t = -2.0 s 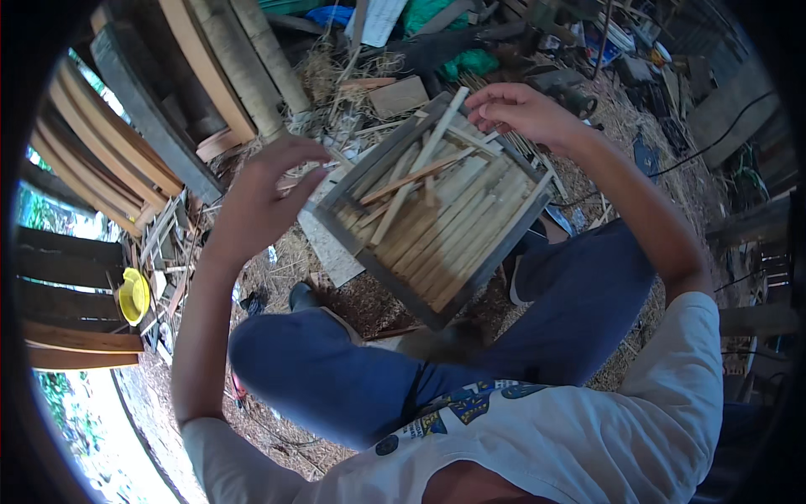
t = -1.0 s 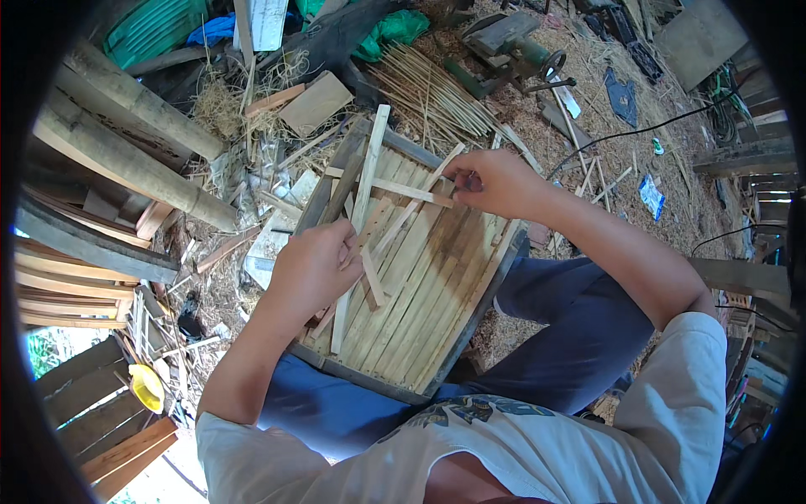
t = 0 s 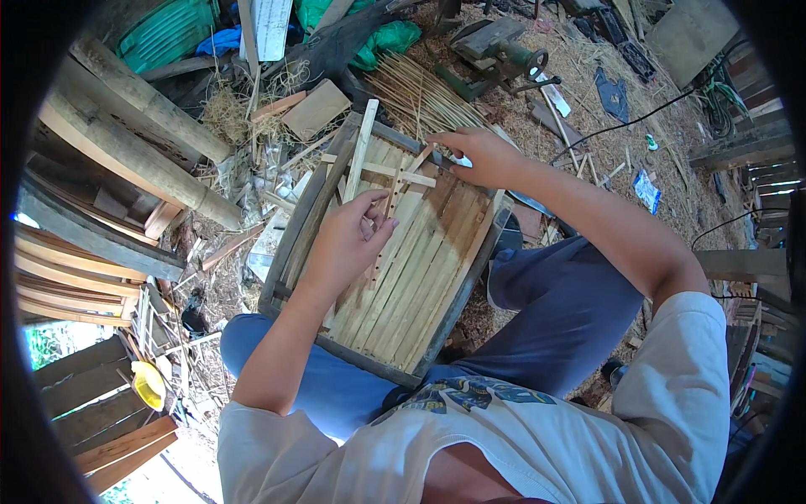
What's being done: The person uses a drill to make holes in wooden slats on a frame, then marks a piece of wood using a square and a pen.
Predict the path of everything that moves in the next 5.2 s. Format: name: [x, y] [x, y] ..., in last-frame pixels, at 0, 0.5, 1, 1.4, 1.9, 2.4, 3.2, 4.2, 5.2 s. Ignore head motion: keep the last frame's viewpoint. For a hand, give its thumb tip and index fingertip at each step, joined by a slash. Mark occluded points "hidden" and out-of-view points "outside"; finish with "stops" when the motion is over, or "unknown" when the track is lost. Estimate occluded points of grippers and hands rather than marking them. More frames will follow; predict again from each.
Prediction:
pale wooden strip with drilled holes: [463, 262] [463, 262] [463, 262] [463, 262] [447, 302] [445, 216] [433, 164] [441, 155] [460, 175]
short reddish wooden strip: [388, 214] [394, 236] stops
hammer with dark wooden handle: [319, 212] [319, 212] [326, 188] [332, 189] [345, 194] [342, 208] stops
left hand: [389, 225]/[383, 197] [380, 215]/[375, 188] [331, 202]/[321, 175] [337, 201]/[328, 179] [357, 195]/[346, 179] [429, 248]/[427, 235] [392, 203]/[399, 183] [383, 192]/[383, 178] [407, 221]/[409, 216]
right hand: [451, 174]/[435, 150] [461, 160]/[444, 136] [462, 188]/[460, 179] [459, 212]/[457, 201] [487, 252]/[476, 241] [490, 153]/[485, 144] [508, 123]/[500, 115] [514, 132]/[510, 120] [512, 144]/[501, 132]

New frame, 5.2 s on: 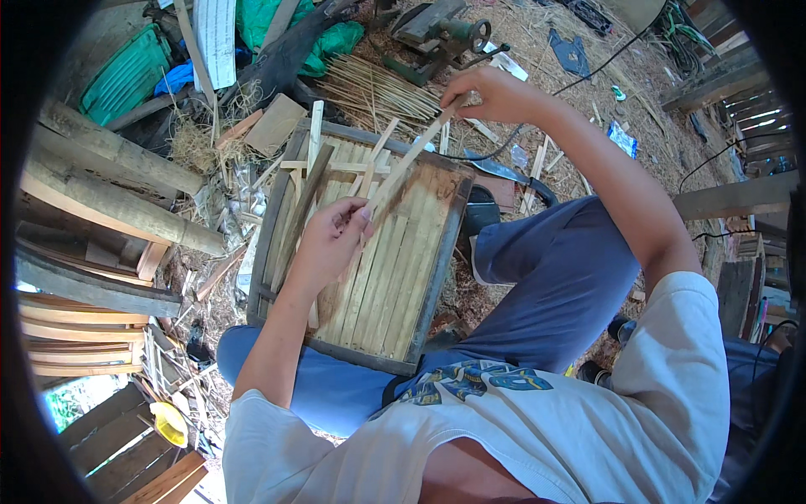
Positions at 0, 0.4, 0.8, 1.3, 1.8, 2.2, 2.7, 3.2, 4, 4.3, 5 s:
pale wooden strip with drilled holes: [409, 157] [424, 172] [407, 221] [383, 254] [371, 265] stops
try square with red handle: hidden hidden hidden hidden [267, 275] [267, 275] [282, 274] [283, 273] [229, 278] [171, 301] [277, 303]
black pen: hidden hidden hidden hidden [266, 248] [266, 248] [276, 243] [272, 238] [236, 165] [318, 155] [409, 180]
left hand: [365, 213]/[369, 208] [369, 229]/[373, 229] [372, 302]/[369, 290] [355, 323]/[345, 303] [200, 298]/[195, 288] [244, 271]/[242, 268] [291, 277]/[280, 270] [295, 276]/[278, 268] [241, 285]/[227, 279] [184, 298]/[159, 276] [286, 314]/[271, 283]
right hand: [458, 116]/[445, 106] [454, 110]/[442, 92] [445, 130]/[433, 116] [409, 151]/[394, 139] [277, 226]/[263, 222] [257, 239]/[255, 237] [290, 242]/[289, 245] [274, 241]/[274, 241] [260, 159]/[239, 152] [319, 183]/[343, 174] [379, 185]/[389, 200]

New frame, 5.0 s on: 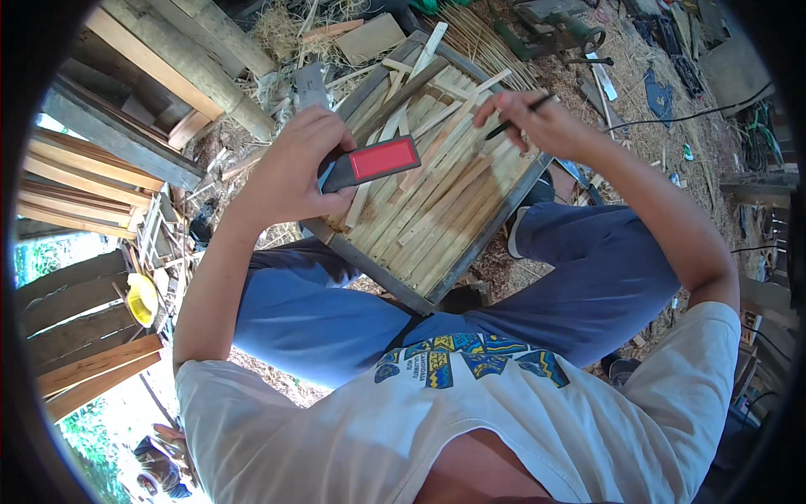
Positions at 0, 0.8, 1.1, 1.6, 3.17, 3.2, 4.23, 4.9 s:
pale wooden strip with drilled holes: [453, 192] [474, 173] [473, 176] [465, 172] [453, 157] [453, 158] [484, 166] [478, 170]
try square with red handle: [346, 168] [332, 205] [323, 196] [341, 219] [320, 164] [324, 164] hidden hidden
black pen: [518, 116] [491, 176] [490, 175] [482, 205] [482, 191] [482, 191] [520, 170] [509, 218]
left hand: [341, 191]/[343, 151] [326, 224]/[333, 187] [321, 218]/[323, 179] [332, 237]/[339, 202] [324, 171]/[313, 149] [331, 171]/[320, 148] [309, 168]/[309, 142] [422, 252]/[416, 239]
right hand: [488, 107]/[486, 129] [488, 187]/[477, 179] [484, 189]/[471, 177] [464, 226]/[455, 218] [474, 194]/[452, 179] [474, 193]/[452, 177] [518, 168]/[503, 157] [470, 204]/[454, 190]

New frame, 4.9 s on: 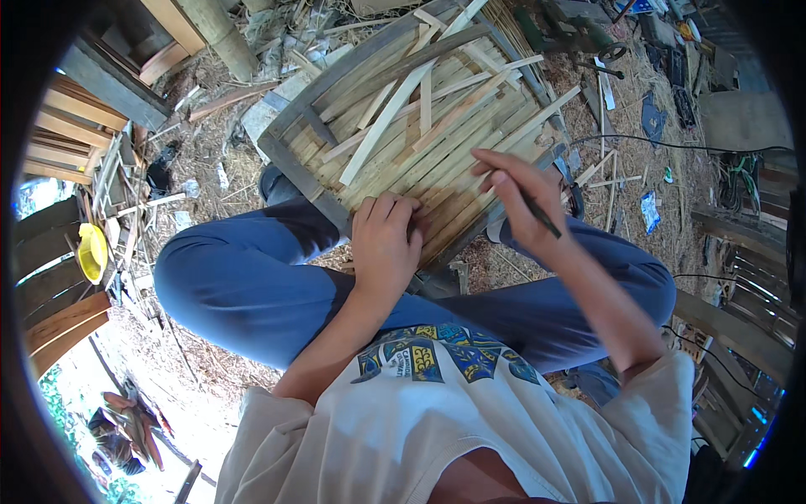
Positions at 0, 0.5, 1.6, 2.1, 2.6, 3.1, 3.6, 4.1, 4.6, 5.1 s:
black pen: [531, 205] [483, 231] stops
left hand: [419, 223]/[415, 208] [415, 229]/[406, 222] [417, 225]/[416, 210] stops
right hand: [490, 182]/[476, 163] [448, 217]/[453, 205] [448, 224]/[460, 215] stops

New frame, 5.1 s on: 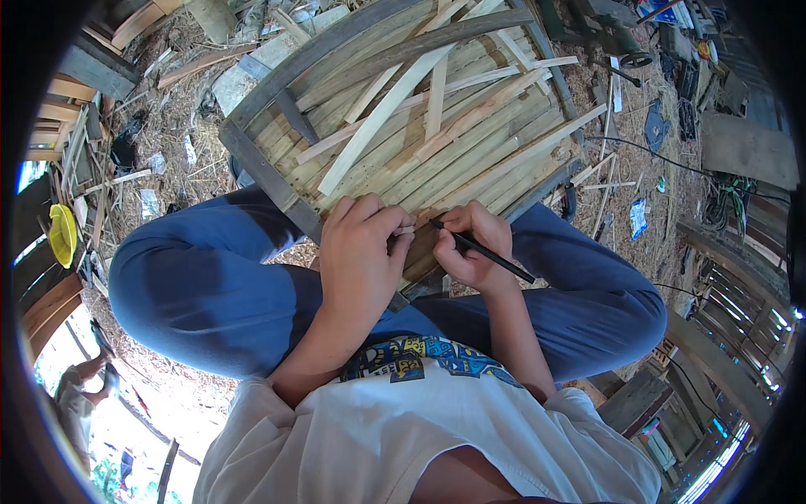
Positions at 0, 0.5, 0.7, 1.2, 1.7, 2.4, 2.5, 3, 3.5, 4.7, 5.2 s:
black pen: [482, 251] [483, 250] [482, 249] [480, 251] [507, 240] [498, 241] stops
left hand: [403, 238]/[402, 226] [403, 237]/[403, 224] [403, 238]/[403, 225] [402, 239]/[402, 225] [414, 237]/[415, 212] stops
right hand: [438, 234]/[455, 228] [438, 233]/[455, 228] [437, 235]/[452, 228] [437, 234]/[452, 228] [471, 213]/[472, 205] [456, 221]/[474, 222] stops

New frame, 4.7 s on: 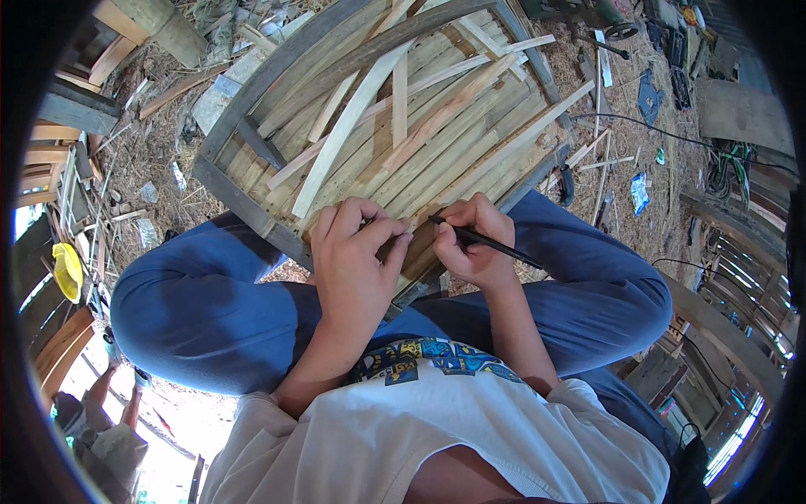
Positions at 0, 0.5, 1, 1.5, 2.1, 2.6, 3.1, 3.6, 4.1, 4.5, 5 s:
left hand: [401, 240]/[401, 226] [400, 240]/[399, 226] [400, 240]/[399, 226] [401, 240]/[399, 226] [401, 240]/[399, 229] [398, 243]/[395, 234] [399, 245]/[399, 225] [405, 242]/[415, 218] stops
right hand: [438, 225]/[458, 224] [437, 225]/[458, 224] [437, 225]/[458, 224] [436, 225]/[457, 224] [433, 231]/[454, 224] [458, 220]/[476, 223] [446, 222]/[466, 220] stops

